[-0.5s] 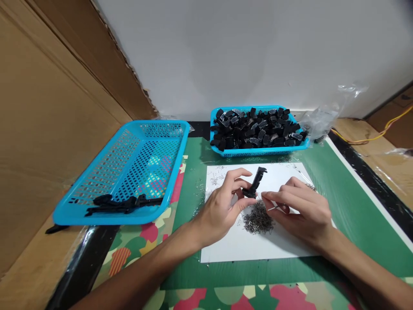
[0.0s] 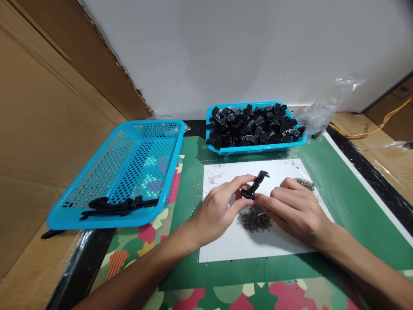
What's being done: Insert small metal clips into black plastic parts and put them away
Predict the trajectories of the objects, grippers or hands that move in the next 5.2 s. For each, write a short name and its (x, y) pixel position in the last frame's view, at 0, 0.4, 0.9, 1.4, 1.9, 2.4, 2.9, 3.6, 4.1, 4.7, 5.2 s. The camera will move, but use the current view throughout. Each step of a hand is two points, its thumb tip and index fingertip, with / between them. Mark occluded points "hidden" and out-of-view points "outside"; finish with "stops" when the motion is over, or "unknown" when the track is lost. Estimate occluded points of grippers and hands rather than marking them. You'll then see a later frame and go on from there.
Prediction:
black plastic hinged part: (255, 186) (257, 189) (258, 191) (256, 188) (256, 185) (230, 164) (231, 167) (232, 165) (237, 169) (242, 175) (243, 176)
thin metal pin tool: (263, 214) (266, 212) (266, 203) (266, 194) (265, 185) (264, 177) (256, 174) (257, 172) hidden hidden hidden
left hand: (249, 201)/(256, 180) (250, 203)/(263, 181) (251, 195)/(265, 189) (252, 198)/(251, 191) (242, 196)/(255, 191) (233, 176)/(228, 173) (236, 183)/(237, 184) (237, 181)/(239, 182) (244, 186)/(234, 163) (249, 191)/(243, 168) (249, 190)/(244, 170)
right hand: (263, 201)/(257, 201) (265, 199)/(258, 206) (266, 194)/(258, 195) (265, 192)/(258, 193) (263, 191)/(260, 195) (257, 179)/(256, 180) (249, 176)/(252, 179) (249, 175)/(249, 176) (256, 177)/(252, 181) (253, 188)/(247, 191) (256, 190)/(246, 192)

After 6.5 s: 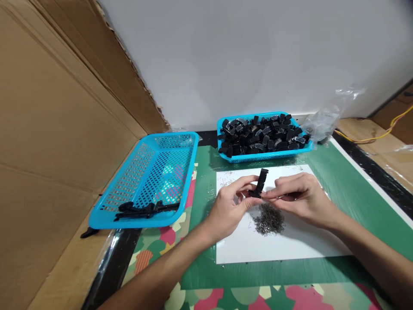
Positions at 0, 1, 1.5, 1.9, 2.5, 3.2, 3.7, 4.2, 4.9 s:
black plastic hinged part: (260, 184) (260, 184) (262, 186) (263, 182) (257, 191) (257, 199) (259, 198) (254, 178) (248, 170)
thin metal pin tool: hidden (278, 206) (277, 207) (272, 193) (270, 190) hidden hidden hidden hidden
left hand: (264, 200)/(263, 180) (264, 200)/(263, 179) (261, 200)/(267, 182) (259, 192)/(271, 180) (257, 196)/(257, 190) (259, 204)/(261, 202) (259, 202)/(260, 202) (249, 183)/(247, 181) (250, 185)/(252, 184)
right hand: (267, 197)/(262, 202) (270, 199)/(270, 206) (267, 201)/(265, 207) (268, 191)/(262, 195) (272, 189)/(262, 191) (259, 181)/(264, 190) (260, 184)/(264, 191) (278, 173)/(275, 180) (276, 195)/(279, 199)

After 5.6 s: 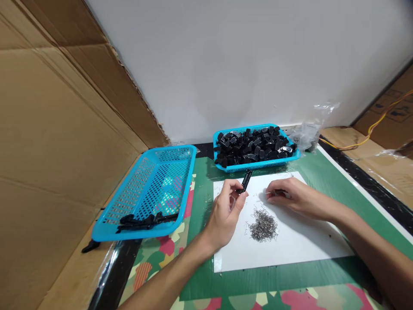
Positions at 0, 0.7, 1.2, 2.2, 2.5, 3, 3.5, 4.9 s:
black plastic hinged part: (245, 182) (254, 129) hidden hidden hidden hidden hidden hidden
black plastic hinged part: (165, 219) (165, 219) (165, 219) (165, 219) (158, 231) (165, 209) (212, 166) (244, 197)
left hand: (246, 193)/(244, 190) (260, 128)/(257, 138) (267, 134)/(262, 137) (161, 199)/(155, 202) (165, 226)/(165, 218) (158, 213)/(156, 215) (214, 167)/(214, 165) (265, 213)/(260, 218)
right hand: (267, 197)/(270, 202) (268, 196)/(268, 198) (273, 186)/(279, 193) (274, 202)/(277, 210) (273, 197)/(277, 203) (275, 189)/(274, 191) (272, 191)/(265, 188) (263, 210)/(260, 202)

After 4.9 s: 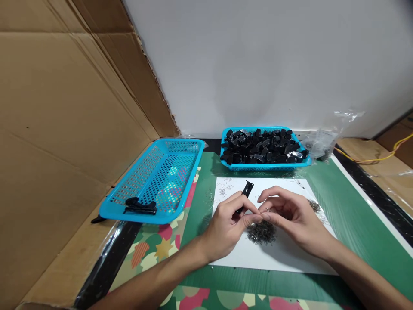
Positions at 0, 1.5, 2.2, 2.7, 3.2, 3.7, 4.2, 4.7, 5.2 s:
black plastic hinged part: (244, 195) (255, 202) (263, 196) (266, 198) (263, 193) (266, 198) (268, 199) (258, 206) (258, 201)
thin metal pin tool: hidden hidden (277, 216) (279, 224) (283, 226) (280, 230) (276, 228) (280, 219) (272, 207)
left hand: (263, 215)/(258, 219) (256, 209)/(263, 194) (258, 210)/(260, 201) (258, 212)/(259, 204) (257, 207)/(255, 198) (258, 211)/(258, 203) (259, 211)/(260, 203) (257, 201)/(258, 203) (260, 208)/(258, 201)
right hand: (262, 212)/(260, 203) (268, 203)/(281, 209) (273, 214)/(270, 219) (273, 212)/(269, 220) (275, 210)/(274, 221) (274, 211)/(274, 225) (270, 210)/(271, 220) (271, 208)/(266, 212) (272, 203)/(266, 207)

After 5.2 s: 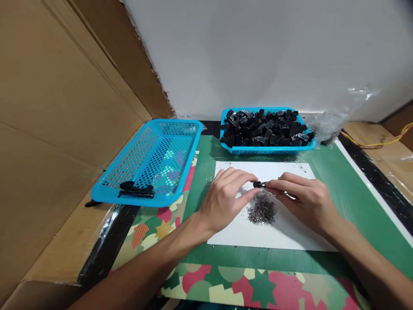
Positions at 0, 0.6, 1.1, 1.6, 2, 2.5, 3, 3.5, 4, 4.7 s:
black plastic hinged part: (259, 184) (258, 185) (255, 185) (256, 185) (249, 170) (244, 169) (246, 166) (249, 165) (251, 165) (257, 170)
left hand: (261, 191)/(258, 184) (255, 191)/(255, 186) (255, 190)/(251, 190) (255, 190)/(252, 190) (243, 173)/(241, 172) (242, 170)/(239, 166) (243, 171)/(245, 167) (246, 173)/(247, 171) (248, 172)/(248, 171) (264, 189)/(263, 186)
right hand: (273, 186)/(267, 190) (273, 170)/(268, 170) (252, 173)/(259, 179) (254, 176)/(261, 185) (278, 160)/(273, 166) (264, 188)/(262, 189) (267, 181)/(268, 187) (294, 173)/(299, 179) (292, 180)/(300, 185) (268, 181)/(270, 183)

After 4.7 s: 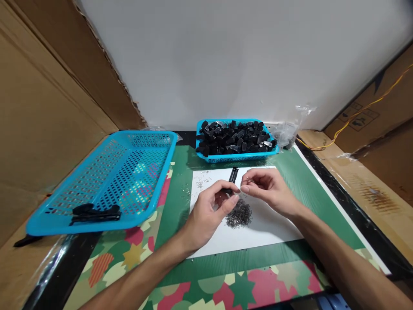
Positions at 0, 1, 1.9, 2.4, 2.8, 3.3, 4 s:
black plastic hinged part: (232, 179) (229, 183) (228, 180) (228, 181) (230, 183) (235, 196) (237, 196)
left hand: (239, 196)/(239, 193) (235, 194)/(232, 199) (236, 198)/(231, 197) (233, 194)/(230, 199) (232, 196)/(234, 192) (236, 203)/(240, 192) (238, 207)/(241, 196)
right hand: (241, 188)/(244, 189) (240, 196)/(236, 196) (235, 203)/(232, 207) (240, 197)/(235, 199) (244, 193)/(242, 197) (244, 189)/(243, 196) (245, 192)/(244, 200)

